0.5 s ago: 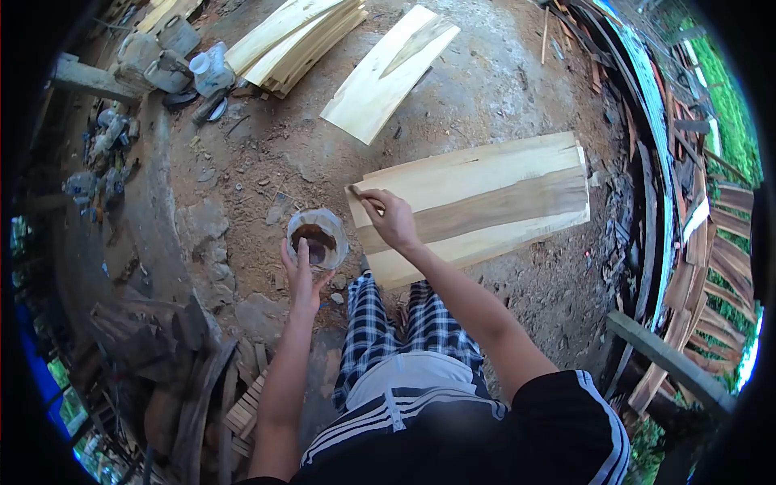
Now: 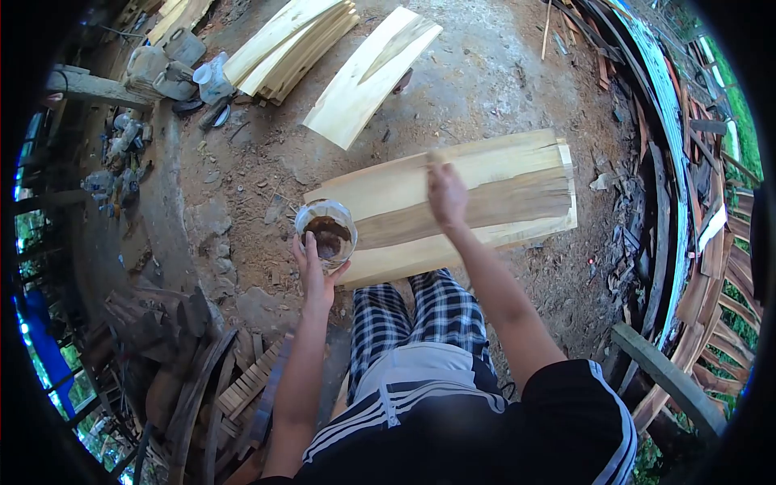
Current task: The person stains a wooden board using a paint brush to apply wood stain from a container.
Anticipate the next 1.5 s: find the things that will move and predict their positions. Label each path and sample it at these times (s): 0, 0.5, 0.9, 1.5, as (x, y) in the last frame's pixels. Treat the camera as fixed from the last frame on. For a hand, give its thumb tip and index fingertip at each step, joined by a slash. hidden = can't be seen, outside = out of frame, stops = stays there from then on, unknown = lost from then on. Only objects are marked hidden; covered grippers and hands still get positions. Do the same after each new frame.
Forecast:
clear plastic stain container: (310, 237) (356, 231) (373, 218) (386, 210)
small paint brush: (434, 164) (486, 151) (427, 170) (498, 151)
right hand: (430, 175)/(430, 168) (489, 153)/(489, 147) (435, 171)/(432, 166) (497, 158)/(496, 152)

